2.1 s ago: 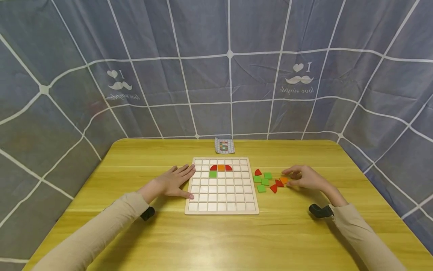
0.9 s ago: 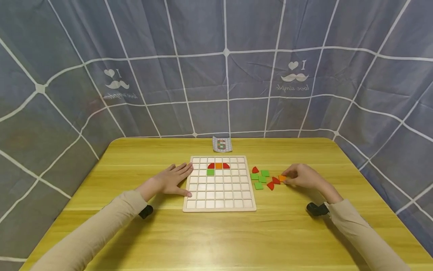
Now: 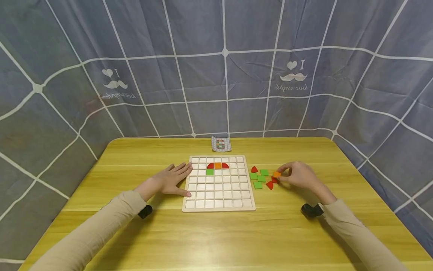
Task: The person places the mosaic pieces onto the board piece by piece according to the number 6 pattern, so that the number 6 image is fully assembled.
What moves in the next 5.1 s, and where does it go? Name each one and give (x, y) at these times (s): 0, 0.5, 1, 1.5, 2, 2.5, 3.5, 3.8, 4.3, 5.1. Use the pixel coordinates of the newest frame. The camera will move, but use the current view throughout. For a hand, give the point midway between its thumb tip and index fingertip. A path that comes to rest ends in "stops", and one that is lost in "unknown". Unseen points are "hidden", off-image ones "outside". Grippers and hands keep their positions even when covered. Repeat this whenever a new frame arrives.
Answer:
orange square tile: (276, 175) (265, 173) (249, 174) (235, 176) (223, 177) (213, 176) (210, 179) stops
right hand: (276, 176) (263, 175) (246, 176) (232, 179) (221, 178) (211, 178) (207, 181) (209, 180) (217, 176) (238, 172)

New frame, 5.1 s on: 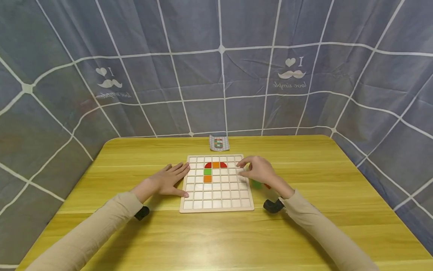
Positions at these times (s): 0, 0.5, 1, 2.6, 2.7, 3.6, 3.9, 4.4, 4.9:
green square tile: (262, 172) (262, 172) (262, 172) (263, 171) (262, 171) (254, 171) (246, 174) (231, 176) (222, 176)
right hand: (236, 171) (251, 170) (259, 168) (263, 172) (262, 172) (252, 173) (245, 176) (229, 177) (220, 178)

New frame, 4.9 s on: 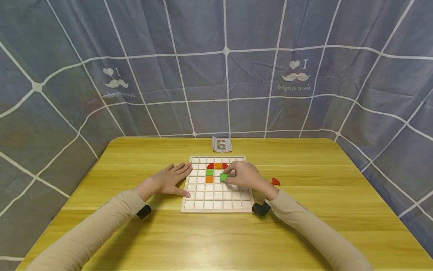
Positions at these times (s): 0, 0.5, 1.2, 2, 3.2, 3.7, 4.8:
right hand: (222, 179) (218, 180) (216, 181) (230, 176) (268, 177) (274, 181) (273, 182)

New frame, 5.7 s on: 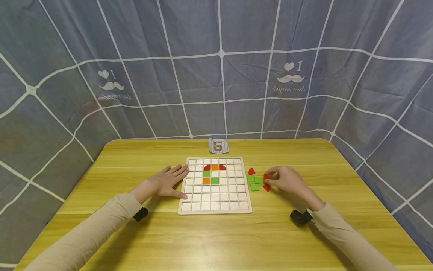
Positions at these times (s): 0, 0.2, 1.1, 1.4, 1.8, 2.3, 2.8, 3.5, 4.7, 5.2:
red quarter-circle tile: (267, 177) (263, 177) (243, 177) (237, 176) (229, 176) (224, 177) (223, 180) stops
right hand: (263, 179) (260, 179) (238, 178) (232, 178) (224, 179) (219, 180) (219, 182) (222, 180) (251, 178) (257, 181)

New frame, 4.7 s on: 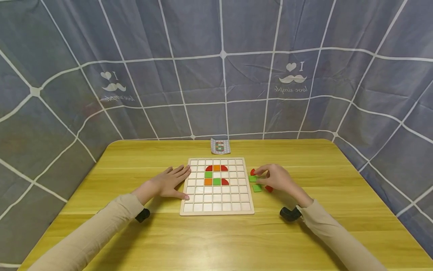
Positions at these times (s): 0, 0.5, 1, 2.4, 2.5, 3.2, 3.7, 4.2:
green square tile: hidden (261, 182) (260, 182) (248, 182) (246, 183) (229, 186) (226, 188) (225, 189)
right hand: (253, 179) (259, 182) (259, 182) (246, 184) (243, 185) (226, 188) (223, 190) (223, 191)

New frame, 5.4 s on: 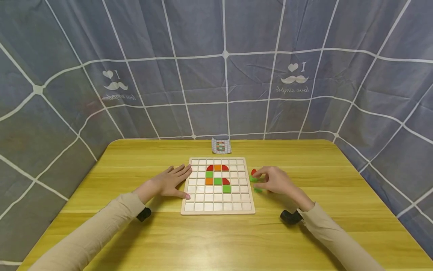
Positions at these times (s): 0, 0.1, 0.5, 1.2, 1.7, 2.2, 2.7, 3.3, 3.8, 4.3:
red quarter-circle tile: (270, 187) (270, 187) (270, 187) (270, 187) (270, 187) (270, 188) (268, 188) (258, 190) (243, 194) (231, 196)
right hand: (251, 183) (253, 183) (265, 185) (267, 189) (267, 190) (267, 191) (265, 190) (254, 193) (239, 196) (227, 198)

